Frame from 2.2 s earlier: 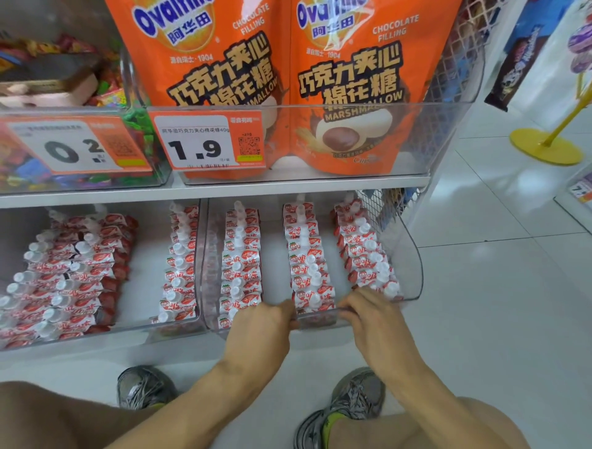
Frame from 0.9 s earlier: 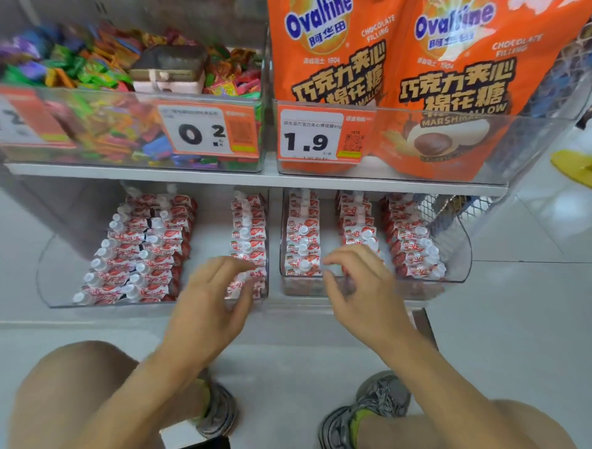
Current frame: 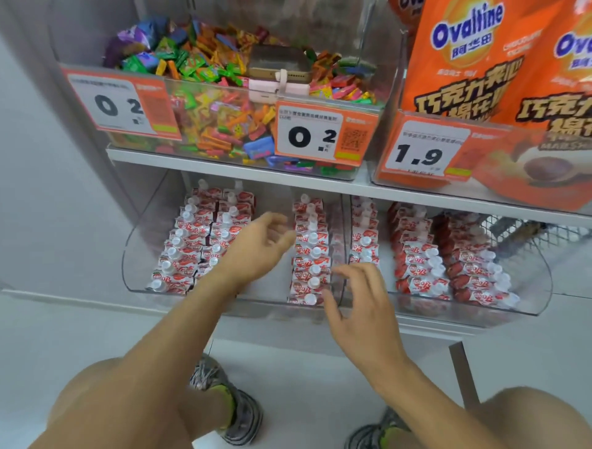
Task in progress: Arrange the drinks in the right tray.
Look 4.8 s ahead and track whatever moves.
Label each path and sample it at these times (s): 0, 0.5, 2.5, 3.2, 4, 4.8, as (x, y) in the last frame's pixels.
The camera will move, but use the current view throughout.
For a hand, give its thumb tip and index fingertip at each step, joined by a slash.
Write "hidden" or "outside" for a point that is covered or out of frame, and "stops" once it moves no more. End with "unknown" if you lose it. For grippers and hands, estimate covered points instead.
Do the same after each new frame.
row of red and white drink pouches: (226, 231) (226, 231) (226, 231) (226, 231) (226, 231) (234, 241)
left hand: (296, 234)/(289, 223) (310, 201)/(310, 217) (325, 202)/(316, 207) (330, 252)/(318, 252) (254, 250)/(238, 218) (234, 286)/(232, 268)
right hand: (326, 289)/(332, 270) (333, 297)/(336, 282) (336, 213)/(322, 197) (334, 280)/(342, 252) (324, 262)/(327, 243) (241, 294)/(242, 247)

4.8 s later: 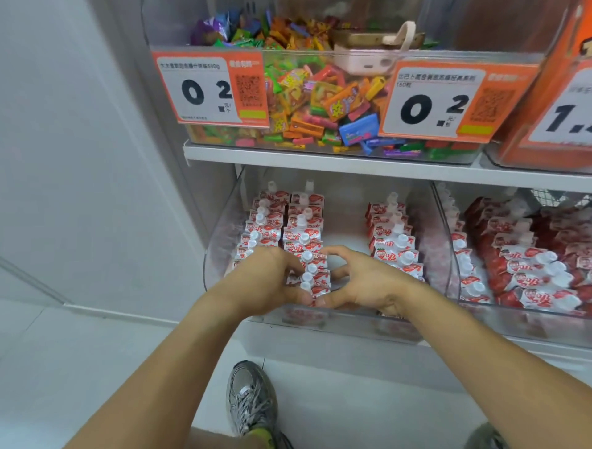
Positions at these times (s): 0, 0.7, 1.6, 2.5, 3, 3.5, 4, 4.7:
row of red and white drink pouches: (304, 248) (309, 250) (313, 253) (319, 262) (322, 262) (321, 258) (324, 252) (328, 249)
left hand: (314, 299)/(307, 279) (321, 251)/(299, 239) (319, 206)/(296, 212) (326, 194)/(312, 192) (333, 194)/(320, 194) (331, 213)/(316, 217) (331, 240)/(314, 229) (343, 257)/(322, 277)
right hand: (321, 308)/(314, 254) (325, 242)/(336, 225) (326, 205)/(334, 204) (332, 204)/(338, 194) (336, 204)/(342, 194) (335, 212)/(342, 211) (330, 239)/(339, 238) (329, 272)/(317, 281)

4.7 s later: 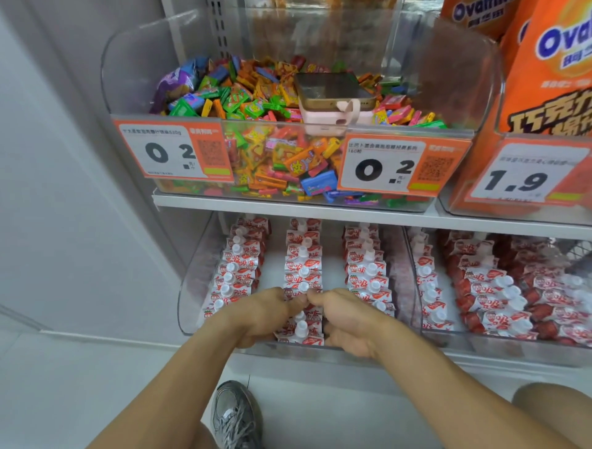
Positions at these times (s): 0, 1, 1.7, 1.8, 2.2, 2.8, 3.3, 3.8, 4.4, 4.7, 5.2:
left hand: (315, 291)/(298, 306) (302, 255)/(293, 257) (302, 226)/(305, 233) (304, 221)/(304, 233) (303, 225)/(301, 230) (188, 290)/(176, 269) (193, 296)/(207, 283) (193, 294)/(203, 278) (192, 290)/(203, 285) (193, 290)/(204, 284) (196, 285)/(199, 266)
right hand: (303, 304)/(290, 316) (306, 262)/(316, 257) (313, 233)/(299, 243) (321, 227)/(301, 238) (317, 225)/(300, 234) (228, 250)/(249, 231) (246, 226)/(235, 237) (241, 237)/(240, 248) (221, 249)/(243, 259) (221, 262)/(213, 276) (289, 314)/(295, 281)

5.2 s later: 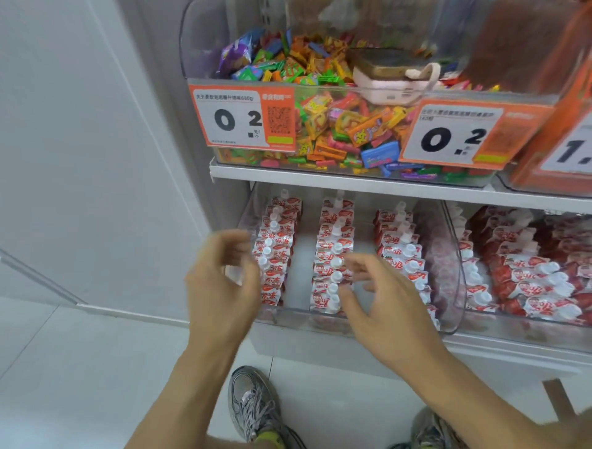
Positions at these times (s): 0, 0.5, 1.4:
left hand: (249, 254)/(252, 236) (334, 316)/(326, 285) (307, 288)/(310, 288)
right hand: (337, 287)/(341, 256) (339, 318)/(345, 292) (373, 287)/(361, 282)

